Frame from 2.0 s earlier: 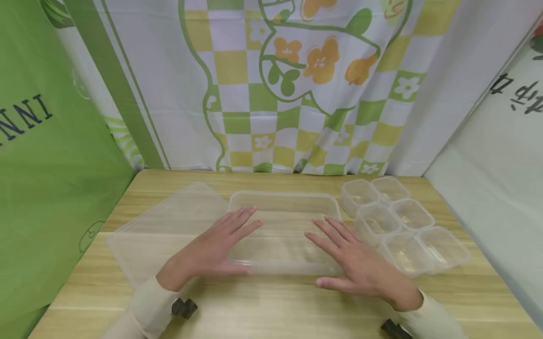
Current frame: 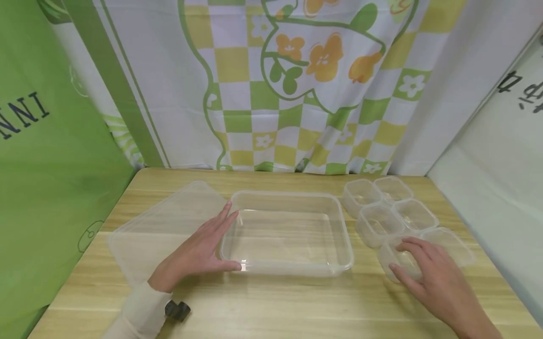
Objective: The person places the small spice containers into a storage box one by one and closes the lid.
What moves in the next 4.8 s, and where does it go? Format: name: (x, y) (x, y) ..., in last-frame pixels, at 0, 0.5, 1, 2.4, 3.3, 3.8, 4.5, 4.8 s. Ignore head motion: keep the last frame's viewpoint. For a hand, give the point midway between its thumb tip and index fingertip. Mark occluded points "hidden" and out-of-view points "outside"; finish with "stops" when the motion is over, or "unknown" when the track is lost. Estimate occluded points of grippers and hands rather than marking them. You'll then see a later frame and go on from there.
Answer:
small clear spice container: (402, 258) (402, 258) (402, 258) (402, 258) (401, 256) (403, 259) (400, 247) (395, 234)
right hand: (395, 257) (412, 266) (415, 265) (414, 274) (415, 273) (418, 276) (419, 264) (415, 251)

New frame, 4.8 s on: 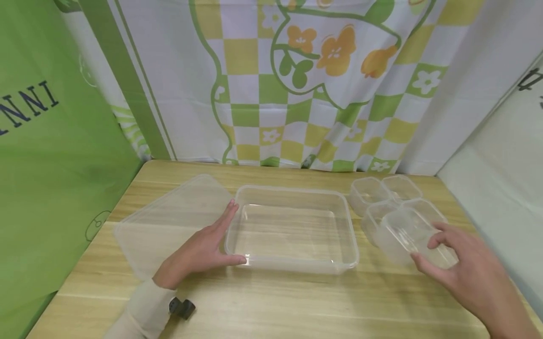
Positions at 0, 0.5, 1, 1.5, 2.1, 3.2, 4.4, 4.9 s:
small clear spice container: (406, 235) (372, 216) (323, 220) (290, 226) (264, 229) (248, 238) stops
right hand: (424, 252) (390, 232) (341, 230) (307, 235) (285, 236) (270, 245) (273, 245) (297, 230)

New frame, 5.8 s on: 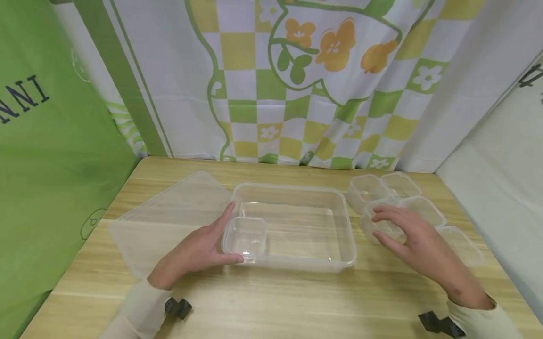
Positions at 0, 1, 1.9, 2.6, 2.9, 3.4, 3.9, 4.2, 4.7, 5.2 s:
small clear spice container: (458, 247) (458, 247) (458, 247) (458, 247) (458, 247) (447, 250) (450, 252) (453, 250) (457, 246) (444, 229)
right hand: (376, 228) (452, 241) (461, 257) (459, 262) (458, 262) (458, 265) (463, 266) (469, 263) (474, 260) (457, 246)

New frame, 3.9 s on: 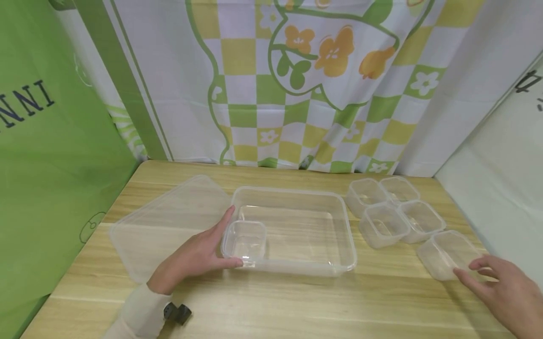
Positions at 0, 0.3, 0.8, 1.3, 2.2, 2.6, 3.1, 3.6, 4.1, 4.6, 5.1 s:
small clear spice container: (448, 255) (451, 253) (455, 249) (442, 232) (362, 220) (331, 213) (308, 209) (294, 208) (280, 203) (268, 203) (259, 205)
right hand: (462, 269) (468, 267) (473, 264) (456, 250) (383, 238) (352, 228) (327, 218) (313, 213) (296, 207) (285, 206) (276, 209)

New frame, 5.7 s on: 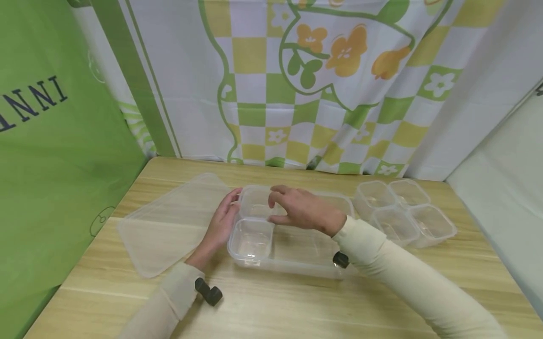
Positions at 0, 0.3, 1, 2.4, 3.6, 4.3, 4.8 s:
right hand: (275, 214) (275, 214) (274, 209) (345, 207) (407, 222) (399, 232) (401, 238)

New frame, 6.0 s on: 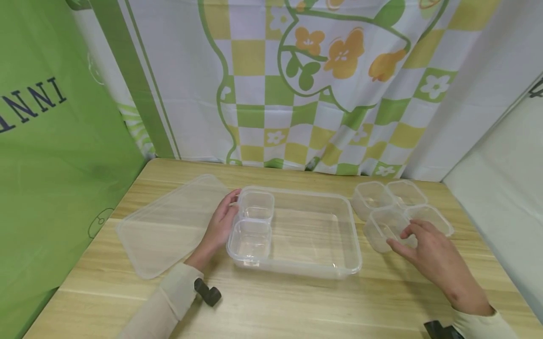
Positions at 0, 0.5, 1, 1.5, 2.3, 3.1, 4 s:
small clear spice container: (388, 230) (388, 231) (389, 233) (388, 234) (389, 220) (380, 214) (346, 218)
right hand: (398, 240) (399, 238) (399, 240) (399, 241) (404, 233) (397, 230) (365, 232)

